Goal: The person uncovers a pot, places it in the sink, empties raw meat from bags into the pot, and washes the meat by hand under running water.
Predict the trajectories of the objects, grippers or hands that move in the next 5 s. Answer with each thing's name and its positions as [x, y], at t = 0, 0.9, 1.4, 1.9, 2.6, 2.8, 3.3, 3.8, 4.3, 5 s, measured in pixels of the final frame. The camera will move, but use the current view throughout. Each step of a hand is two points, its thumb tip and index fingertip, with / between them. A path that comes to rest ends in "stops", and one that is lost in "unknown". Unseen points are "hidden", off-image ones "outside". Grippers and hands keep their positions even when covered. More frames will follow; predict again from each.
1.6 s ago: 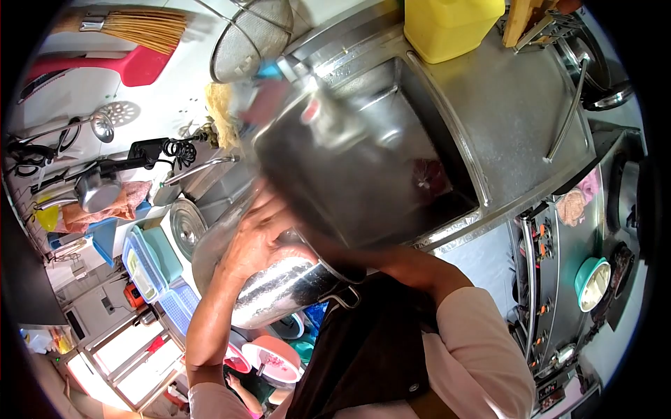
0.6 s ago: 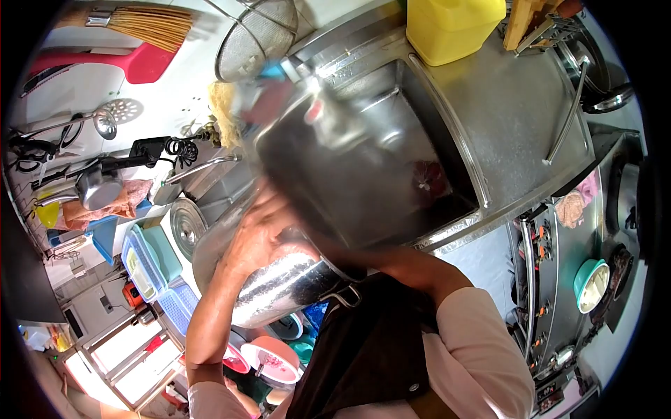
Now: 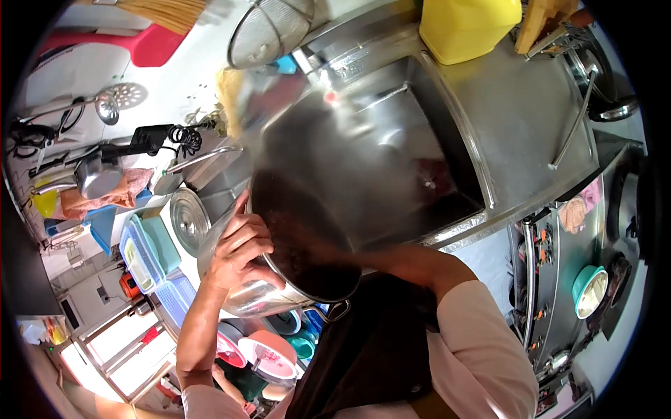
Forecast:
large stainless steel stockpot: [279, 246] [270, 258] [287, 248] [295, 245] [304, 245] [305, 242] [307, 241] [302, 245] [302, 246] [279, 288]
left hand: [282, 293]/[265, 249] [268, 304]/[253, 267] [304, 287]/[288, 246] [336, 267]/[323, 222] [347, 262]/[335, 217] [353, 253]/[343, 211] [355, 251]/[345, 210] [349, 259]/[340, 218] [338, 272]/[326, 221] [248, 316]/[239, 312]
right hand: [296, 260]/[277, 230] [305, 245]/[306, 226] [277, 249]/[280, 220] [274, 243]/[280, 215] [276, 236]/[286, 208] [280, 222]/[292, 197] [284, 214]/[298, 190] [279, 235]/[294, 208] [280, 242]/[296, 214] [280, 271]/[285, 238]

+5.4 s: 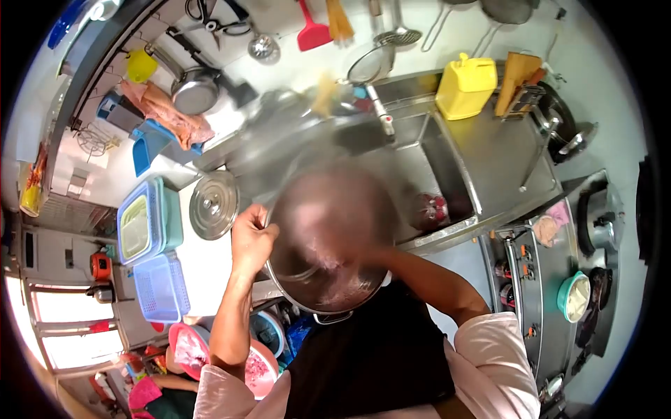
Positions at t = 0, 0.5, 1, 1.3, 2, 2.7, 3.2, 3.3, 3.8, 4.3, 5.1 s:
large stainless steel stockpot: [329, 239] [408, 215] [509, 160] [508, 149] [512, 145] [507, 152] stops
long chrome swivel faucet spout: [273, 133] [273, 133] [273, 133] hidden hidden [286, 111] [260, 153] [253, 162] [255, 172] [255, 172] [248, 181]
left hand: [272, 228]/[263, 229] [375, 193]/[366, 190] [507, 141]/[504, 136] [480, 154]/[477, 150] [501, 143]/[496, 145] [291, 148]/[297, 145] [259, 174]/[265, 178] [249, 190]/[255, 189] [259, 261]/[265, 259] [266, 250]/[273, 247] [285, 229]/[289, 229]
right hand: [317, 240]/[314, 231] [398, 243]/[391, 227] [582, 149]/[577, 139] [594, 154]/[591, 144] [566, 112]/[560, 98] [340, 155]/[326, 167] [311, 197]/[303, 204] [299, 206]/[293, 213] [288, 207]/[286, 207] [289, 211]/[286, 214] [424, 153]/[421, 157]

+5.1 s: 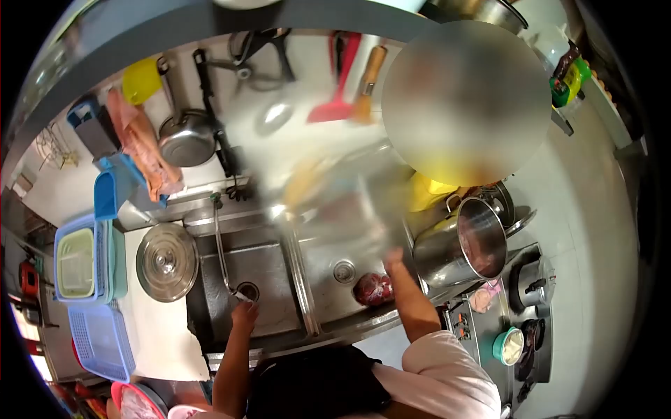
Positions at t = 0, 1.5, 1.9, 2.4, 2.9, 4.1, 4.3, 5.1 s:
left hand: [249, 304]/[253, 304] [268, 296]/[278, 291] [263, 298]/[275, 292] [261, 305]/[267, 299] [267, 297]/[273, 294] [248, 296]/[263, 297] [247, 294]/[262, 295] [240, 298]/[257, 302]
right hand: [383, 241]/[379, 244] [325, 254]/[320, 262] [267, 299]/[268, 300] [257, 304]/[258, 310] [263, 294]/[255, 299] [252, 304]/[252, 308] [250, 295]/[249, 300] [239, 297]/[237, 301]

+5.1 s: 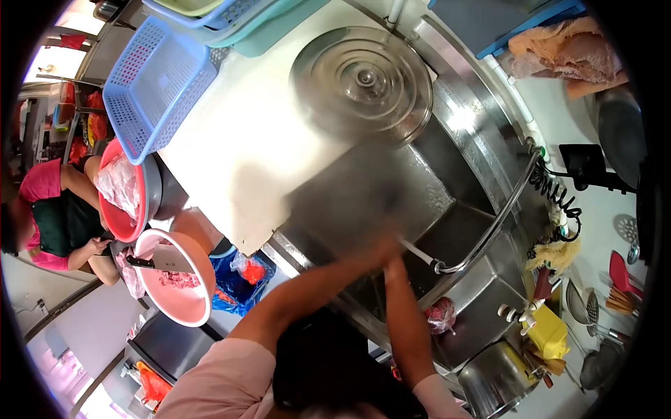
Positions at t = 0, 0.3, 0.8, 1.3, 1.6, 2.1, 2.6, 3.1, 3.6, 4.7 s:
left hand: [376, 208]/[380, 225] [397, 216]/[399, 229] [383, 198]/[386, 210] [391, 210]/[390, 214] [389, 215]/[395, 208] [400, 228]/[414, 231] [400, 226]/[406, 237] [393, 222]/[407, 227] [413, 233]/[420, 244] [419, 229]/[416, 224]
right hand: [383, 216]/[374, 211] [389, 184]/[380, 183] [379, 202]/[369, 199] [392, 217]/[380, 207] [404, 203]/[397, 202] [377, 167]/[373, 177] [376, 173]/[373, 180] [375, 172]/[374, 178] [386, 190]/[386, 191] [390, 222]/[389, 219]

